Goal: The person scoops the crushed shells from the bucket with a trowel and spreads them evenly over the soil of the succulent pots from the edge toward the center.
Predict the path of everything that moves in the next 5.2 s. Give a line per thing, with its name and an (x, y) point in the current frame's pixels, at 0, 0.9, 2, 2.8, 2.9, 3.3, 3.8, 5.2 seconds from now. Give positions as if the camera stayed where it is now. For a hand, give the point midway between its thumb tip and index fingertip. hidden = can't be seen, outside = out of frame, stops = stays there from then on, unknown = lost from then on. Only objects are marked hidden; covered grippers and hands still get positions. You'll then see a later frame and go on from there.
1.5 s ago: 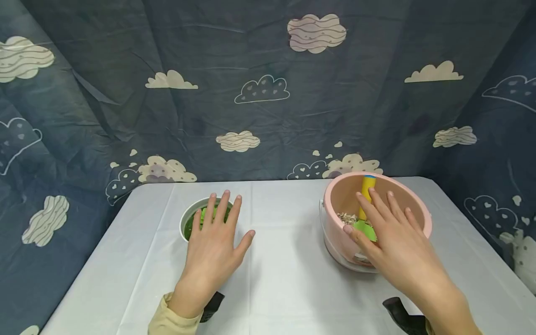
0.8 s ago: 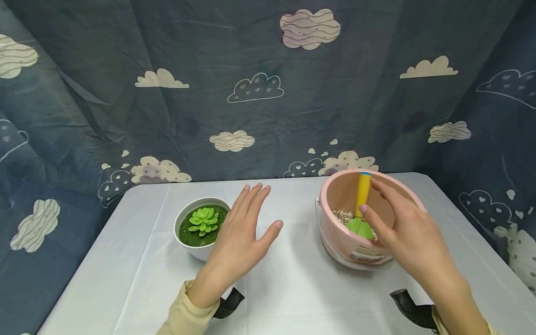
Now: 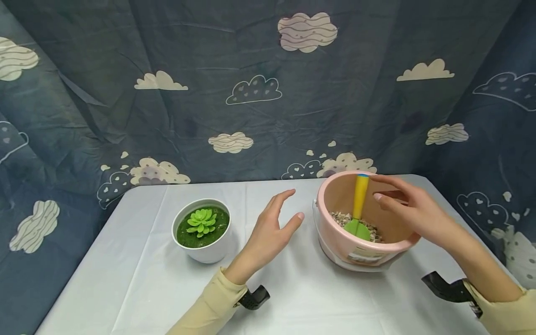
green trowel with yellow handle: (357, 217) (357, 218) (361, 215) (368, 191) (367, 193) (364, 198) (356, 201) (372, 207)
left hand: (307, 200) (337, 196) (342, 198) stops
right hand: (380, 187) (364, 189) (366, 183) (392, 176) (391, 178) (382, 180) (373, 182) (389, 175)

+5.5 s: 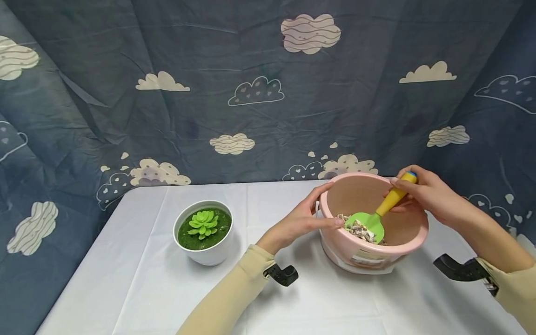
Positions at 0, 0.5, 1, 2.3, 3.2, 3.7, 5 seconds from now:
green trowel with yellow handle: (379, 212) (390, 214) (395, 217) (399, 211) (404, 213) (399, 210) (361, 200)
left hand: (344, 201) (343, 201) (343, 201) (342, 200) (343, 202) (338, 204) (288, 204)
right hand: (399, 180) (416, 187) (425, 191) (440, 189) (454, 195) (449, 192) (408, 179)

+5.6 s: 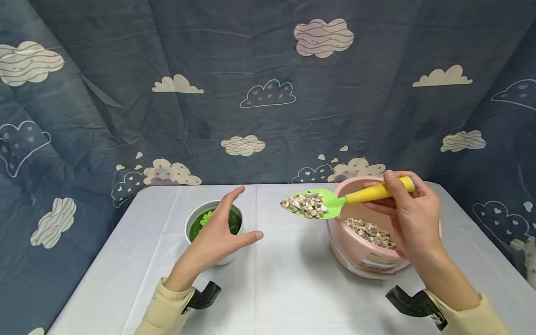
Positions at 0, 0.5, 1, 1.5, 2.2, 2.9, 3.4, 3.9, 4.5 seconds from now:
green trowel with yellow handle: (346, 200) (330, 202) (310, 203) (291, 207) (260, 209) (249, 209) (246, 206) stops
left hand: (261, 208) (225, 217) (216, 223) (214, 223) stops
right hand: (391, 178) (372, 177) (351, 178) (327, 183) (294, 188) (279, 190) (276, 189) stops

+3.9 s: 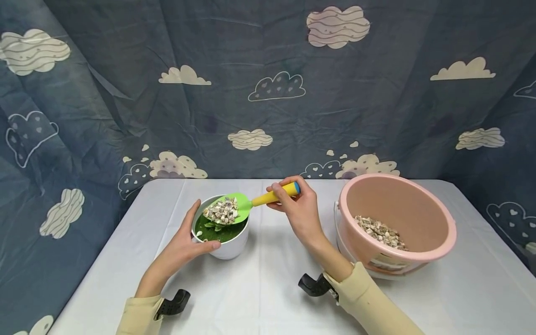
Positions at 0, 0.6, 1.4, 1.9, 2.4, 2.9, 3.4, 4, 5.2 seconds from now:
green trowel with yellow handle: (252, 203) (250, 205) (247, 205) (246, 204) (244, 202) (242, 200) (241, 200) (242, 200) (236, 200)
right hand: (283, 186) (281, 189) (276, 191) (275, 189) (272, 187) (265, 183) (262, 179) (263, 178) (252, 182)

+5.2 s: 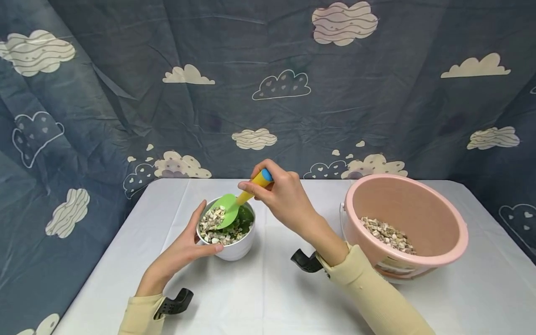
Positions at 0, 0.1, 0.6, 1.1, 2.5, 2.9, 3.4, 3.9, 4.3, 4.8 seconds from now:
green trowel with yellow handle: (239, 201) (239, 201) (243, 201) (247, 199) (243, 201) (247, 198) stops
right hand: (255, 183) (256, 183) (264, 180) (267, 178) (262, 178) (266, 174) (269, 170) (272, 170) (274, 173) (279, 175)

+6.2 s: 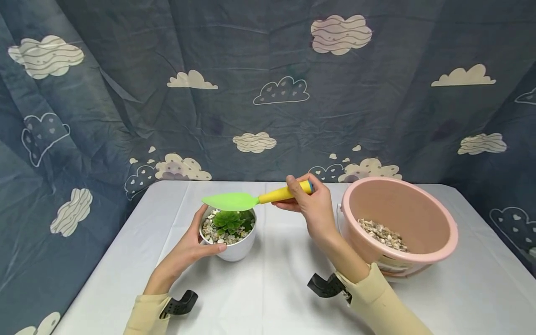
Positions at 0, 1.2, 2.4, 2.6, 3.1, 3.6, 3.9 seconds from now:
green trowel with yellow handle: (259, 199) (327, 195) (417, 188) (425, 194) (421, 199) (402, 196) (401, 197)
left hand: (224, 221) (224, 217) (273, 204) (288, 206) (322, 225) (342, 211) (359, 204)
right hand: (296, 181) (370, 185) (475, 180) (483, 183) (461, 189) (431, 182) (422, 178)

